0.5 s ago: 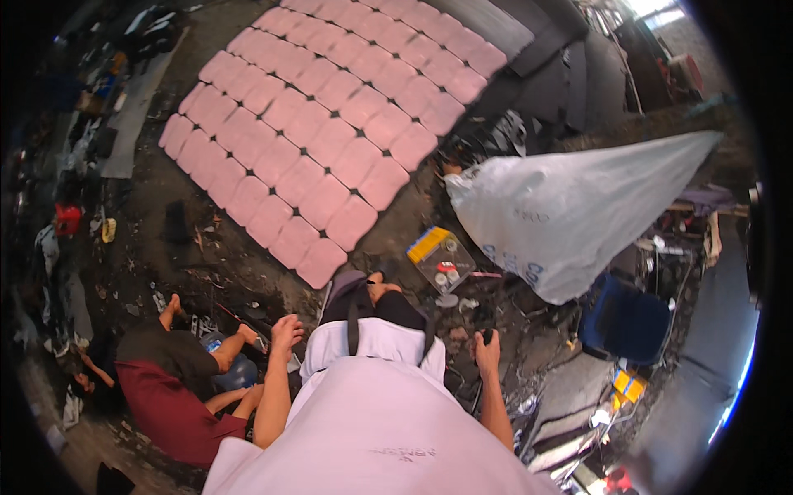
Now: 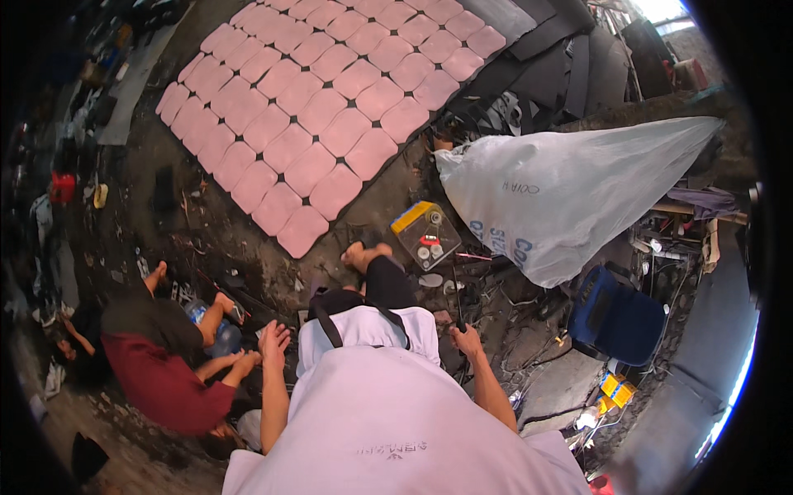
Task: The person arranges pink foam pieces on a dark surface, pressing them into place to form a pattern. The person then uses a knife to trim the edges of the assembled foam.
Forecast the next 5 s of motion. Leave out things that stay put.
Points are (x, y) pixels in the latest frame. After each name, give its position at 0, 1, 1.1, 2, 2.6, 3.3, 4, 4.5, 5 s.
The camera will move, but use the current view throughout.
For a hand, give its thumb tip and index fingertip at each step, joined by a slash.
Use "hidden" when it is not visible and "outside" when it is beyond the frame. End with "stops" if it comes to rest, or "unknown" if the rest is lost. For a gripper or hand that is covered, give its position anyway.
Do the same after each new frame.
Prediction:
long knife with black handle: (458, 301) (495, 274) (497, 239) (419, 136) (432, 135) (435, 133) (425, 69) (414, 65) (413, 86)
dark foam sheet covered with pink pieces: (320, 94) (320, 94) (320, 94) (320, 94) (320, 94) (346, 87) (325, 19) (320, 23) (345, 35)
left hand: (272, 322)/(275, 321) (302, 311)/(304, 309) (309, 329)/(313, 329) (422, 241)/(397, 238) (413, 219)/(396, 218) (417, 213)/(403, 215) (396, 138)/(369, 112) (378, 110)/(369, 93) (379, 100)/(369, 80)
right hand: (450, 328)/(452, 333) (485, 304)/(485, 308) (491, 274)/(491, 276) (414, 153)/(415, 156) (418, 142)/(419, 145) (422, 134)/(424, 136) (412, 96)/(414, 94) (417, 82)/(422, 84) (422, 84)/(428, 87)

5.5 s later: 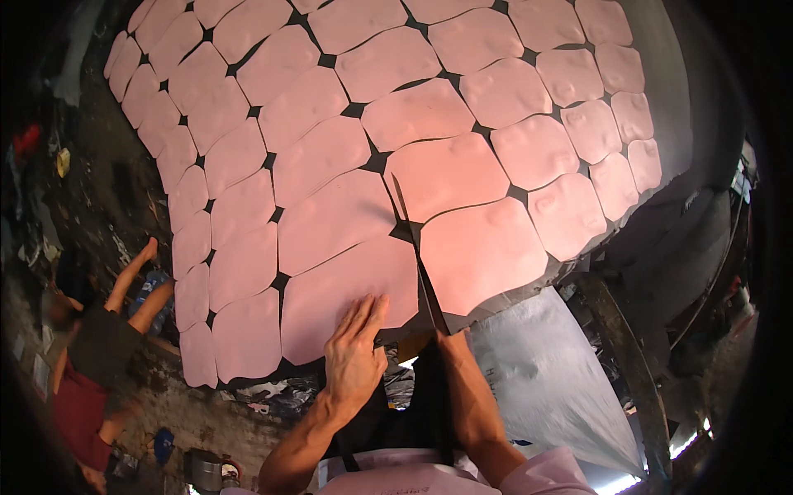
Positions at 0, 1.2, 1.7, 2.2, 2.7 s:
long knife with black handle: (418, 260) (350, 91) (344, 94) (347, 89) (330, 42)
dark foam sheet covered with pink pieces: (378, 118) (362, 30) (349, 39) (330, 17) (303, 11)
left hand: (374, 345)/(382, 292) (284, 385)/(268, 344) (195, 222)/(187, 202) (321, 114)/(311, 93) (259, 158)/(261, 138)
right hand: (429, 301)/(433, 290) (353, 112)/(357, 98) (349, 132)/(366, 123) (359, 133)/(352, 115) (341, 83)/(341, 68)

